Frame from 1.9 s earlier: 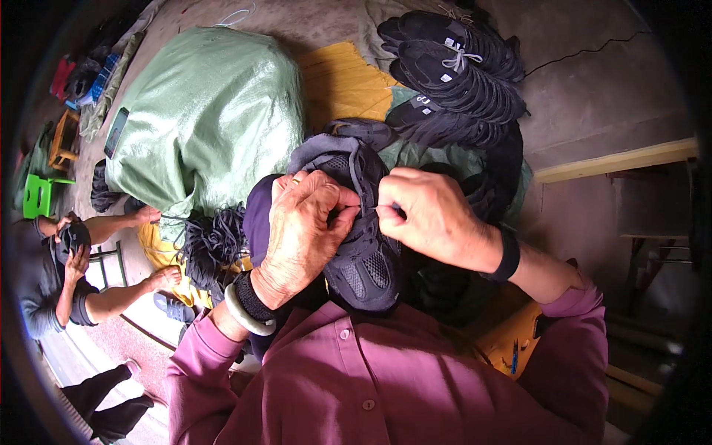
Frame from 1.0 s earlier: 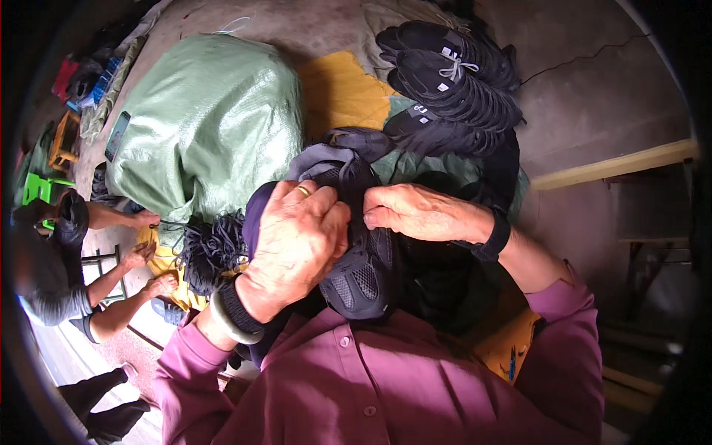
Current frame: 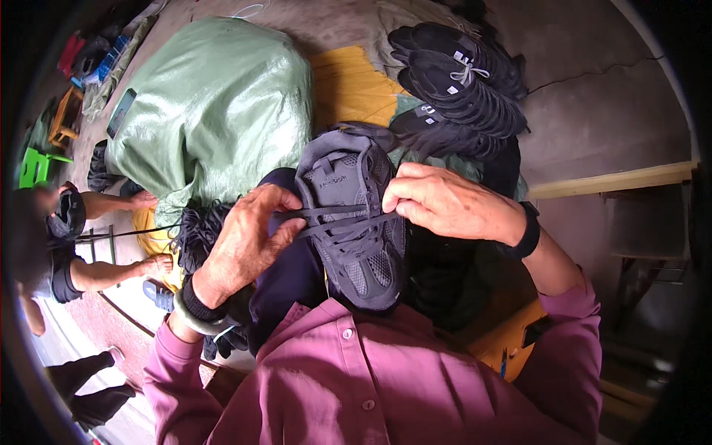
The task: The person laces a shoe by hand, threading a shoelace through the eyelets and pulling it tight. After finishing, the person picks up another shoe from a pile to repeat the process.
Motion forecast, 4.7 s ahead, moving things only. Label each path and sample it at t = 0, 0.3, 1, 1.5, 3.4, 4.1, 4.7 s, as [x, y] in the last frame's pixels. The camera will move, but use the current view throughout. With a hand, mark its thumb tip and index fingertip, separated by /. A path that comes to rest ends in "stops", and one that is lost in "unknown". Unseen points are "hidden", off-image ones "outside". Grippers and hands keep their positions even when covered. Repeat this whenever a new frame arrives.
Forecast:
dark gray flat shoelace: [337, 222] [343, 221] [353, 217] [321, 226] [382, 207] [343, 229] [339, 232]
left hand: [294, 226]/[291, 207] [303, 225]/[294, 213] [313, 225]/[303, 233] [204, 229]/[201, 231] [322, 182]/[319, 174] [329, 178]/[326, 176] [329, 180]/[328, 177]
right hand: [402, 212]/[403, 212] [406, 221]/[405, 210] [418, 162]/[402, 158] [376, 216]/[366, 203] [604, 133]/[596, 127] [367, 211]/[367, 207] [365, 214]/[375, 218]

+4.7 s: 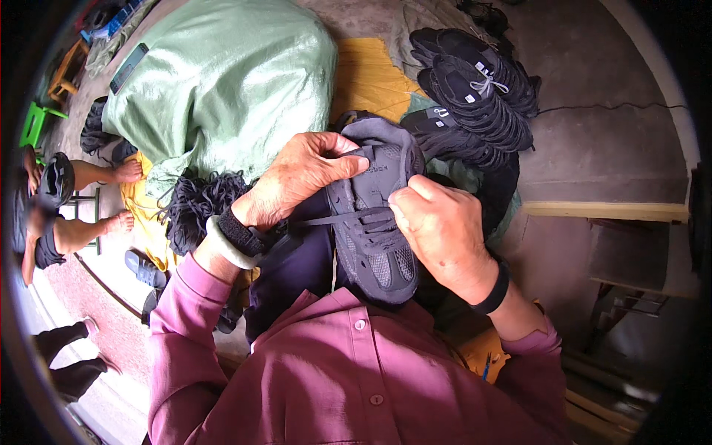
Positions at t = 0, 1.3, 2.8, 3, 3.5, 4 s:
left hand: [363, 166]/[359, 162] [318, 189]/[320, 179] [327, 211]/[329, 185] [330, 210]/[338, 188] [331, 192]/[327, 206] [326, 196]/[320, 204]
right hand: [398, 206]/[409, 211] [394, 187]/[400, 181] [409, 199]/[414, 197] [407, 198]/[412, 193] [401, 193]/[410, 192] [404, 188]/[410, 188]

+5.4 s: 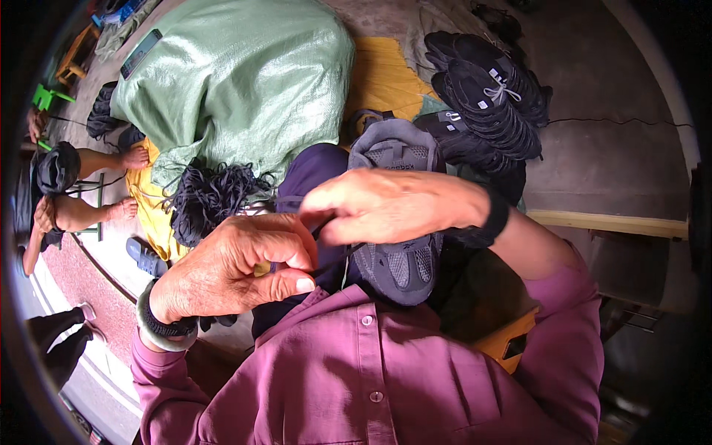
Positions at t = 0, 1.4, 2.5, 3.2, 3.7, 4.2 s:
dark gray flat shoelace: [311, 208] [386, 217] [378, 221] [387, 219] [393, 218] [408, 202]
left hand: [317, 294]/[301, 282] [373, 217]/[378, 202] [363, 224]/[357, 227] [379, 215]/[368, 211] [372, 216]/[365, 210] [373, 215]/[366, 209]
right hand: [334, 239]/[320, 229] [390, 203]/[386, 189] [391, 213]/[395, 208] [393, 215]/[395, 208] [417, 210]/[417, 205] [478, 173]/[477, 168]

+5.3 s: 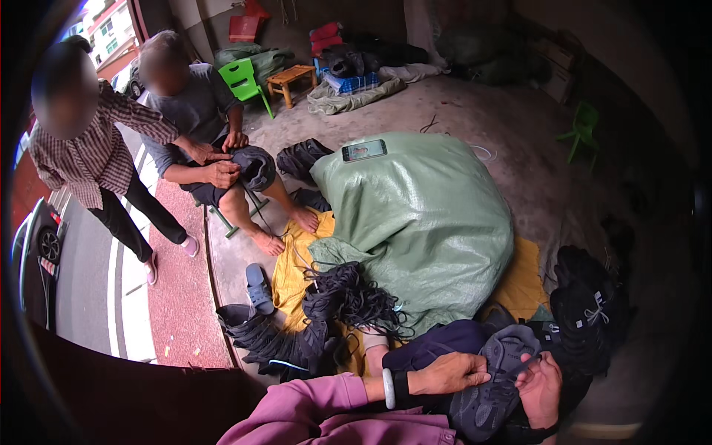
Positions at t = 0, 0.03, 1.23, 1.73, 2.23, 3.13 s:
left hand: [487, 378]/[477, 377] [488, 378]/[478, 377] [487, 367]/[473, 374] [487, 366]/[473, 372] [487, 365]/[473, 371] [273, 216]/[274, 216]

